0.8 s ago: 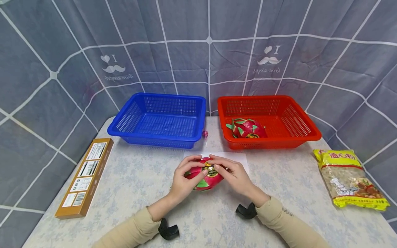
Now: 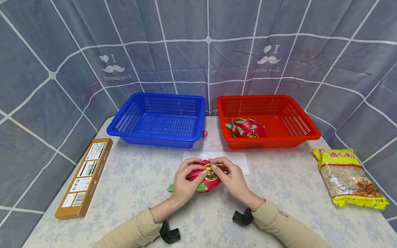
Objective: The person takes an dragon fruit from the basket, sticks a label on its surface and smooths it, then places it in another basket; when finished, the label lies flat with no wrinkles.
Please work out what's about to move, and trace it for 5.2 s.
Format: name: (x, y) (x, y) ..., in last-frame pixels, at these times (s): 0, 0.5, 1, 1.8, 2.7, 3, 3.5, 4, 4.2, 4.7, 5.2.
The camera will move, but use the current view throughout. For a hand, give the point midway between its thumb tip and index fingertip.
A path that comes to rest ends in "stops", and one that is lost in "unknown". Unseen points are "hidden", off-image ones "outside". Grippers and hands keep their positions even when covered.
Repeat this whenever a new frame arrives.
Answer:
right hand: (210, 164) (214, 161) (206, 167) (208, 169) (207, 167) (210, 164) (209, 168) (210, 164) (208, 167) (207, 171) (209, 174)

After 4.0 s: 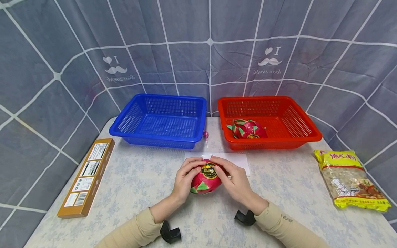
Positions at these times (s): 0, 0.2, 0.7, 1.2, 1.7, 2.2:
pink dragon fruit: (205, 178) (205, 178) (204, 179) (205, 179) (207, 182) (219, 182)
round black and gold sticker label: (210, 171) (210, 172) (211, 173) (212, 174) (215, 178) (229, 175)
left hand: (201, 167) (204, 169) (205, 172) (203, 170) (207, 176) (208, 171)
right hand: (211, 165) (209, 167) (208, 171) (210, 175) (213, 178) (228, 173)

